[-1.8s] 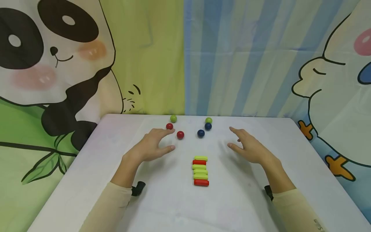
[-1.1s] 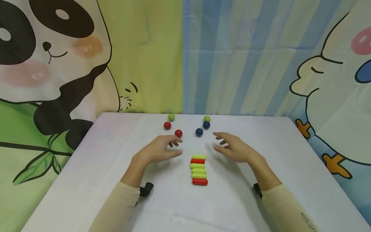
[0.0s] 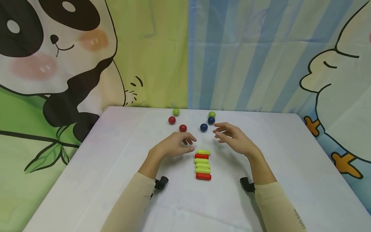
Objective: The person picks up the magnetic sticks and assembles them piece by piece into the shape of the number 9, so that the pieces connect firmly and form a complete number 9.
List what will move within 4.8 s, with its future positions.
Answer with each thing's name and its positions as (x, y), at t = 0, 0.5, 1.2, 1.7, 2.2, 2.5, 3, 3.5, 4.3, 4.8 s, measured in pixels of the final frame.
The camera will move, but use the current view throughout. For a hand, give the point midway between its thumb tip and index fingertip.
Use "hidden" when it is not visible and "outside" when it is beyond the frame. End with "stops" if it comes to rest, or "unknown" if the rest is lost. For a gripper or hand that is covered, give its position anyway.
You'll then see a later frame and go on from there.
yellow magnetic stick: (203, 152) (203, 152) (203, 152) (202, 150) (201, 145) (200, 143) (199, 141) stops
blue magnetic ball: (203, 128) (203, 128) (203, 128) (203, 128) (203, 128) (203, 128) (203, 128) (203, 128) (204, 127) (211, 134)
right hand: (213, 131) (209, 144) (208, 151) (206, 151) (204, 147) (204, 144) (205, 139) (204, 126) (202, 130) (207, 135)

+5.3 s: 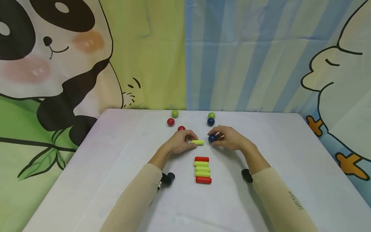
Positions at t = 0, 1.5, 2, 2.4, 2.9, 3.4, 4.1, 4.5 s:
yellow magnetic stick: (197, 142) (202, 139) stops
red magnetic ball: (181, 129) (181, 129) (181, 129) (181, 129) (181, 130) (181, 130) (188, 135) (191, 136)
left hand: (196, 144) (195, 141) (188, 136) (183, 131) (182, 130) (182, 132) (190, 136) (193, 137)

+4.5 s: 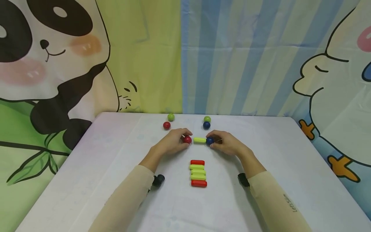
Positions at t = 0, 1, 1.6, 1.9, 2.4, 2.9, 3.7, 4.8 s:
red magnetic stick: (198, 162) (198, 162) (198, 162) (198, 162) (198, 162) (198, 162) (198, 163) (192, 153)
left hand: (189, 141) (191, 140) (186, 139) (184, 141) (187, 149) (193, 157) (197, 163) (192, 155)

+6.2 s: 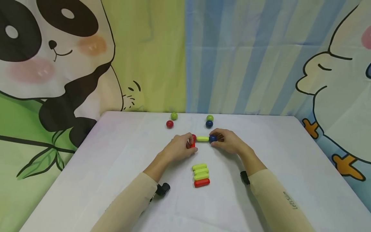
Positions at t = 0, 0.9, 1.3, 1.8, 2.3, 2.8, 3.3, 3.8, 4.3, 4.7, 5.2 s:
red magnetic ball: (170, 124) (170, 124) (170, 124) (170, 124) (170, 124) (170, 124) (168, 125) (170, 132) (171, 138) (176, 146) (182, 150)
left hand: (193, 148) (189, 147) (186, 146) (173, 131) (169, 125) (170, 124) (170, 126) (169, 132) (173, 139) (177, 147) (183, 153)
right hand: (209, 139) (209, 140) (209, 140) (209, 139) (208, 139) (209, 138) (207, 137) (198, 134) (190, 140) (189, 144) (191, 144)

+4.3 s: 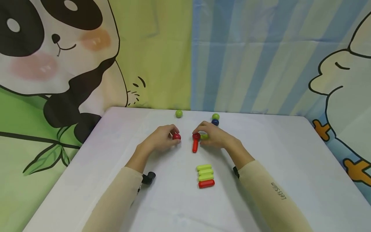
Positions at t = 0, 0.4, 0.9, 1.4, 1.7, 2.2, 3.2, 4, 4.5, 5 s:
red magnetic ball: (176, 137) (181, 145) (187, 150) (190, 151) (194, 152) stops
left hand: (178, 138) (182, 146) (187, 153) (190, 152) (192, 152) (193, 156) (193, 154) stops
right hand: (195, 140) (194, 143) (196, 144) (195, 144) (195, 144) (196, 139) (214, 139) (213, 137) (212, 137) (207, 148)

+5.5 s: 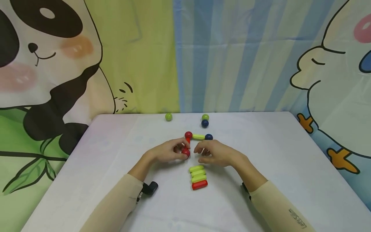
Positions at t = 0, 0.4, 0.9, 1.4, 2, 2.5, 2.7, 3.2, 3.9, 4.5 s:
yellow magnetic stick: (197, 168) (197, 168) (197, 169) (199, 167) (201, 155) (199, 154) stops
left hand: (186, 154) (187, 154) (187, 154) (187, 155) (187, 154) (187, 154) (187, 154) (187, 154) (193, 156) (194, 156)
right hand: (196, 158) (195, 164) (196, 169) (198, 169) (200, 157) (198, 157) (197, 157) (197, 157) (201, 157) (200, 163)

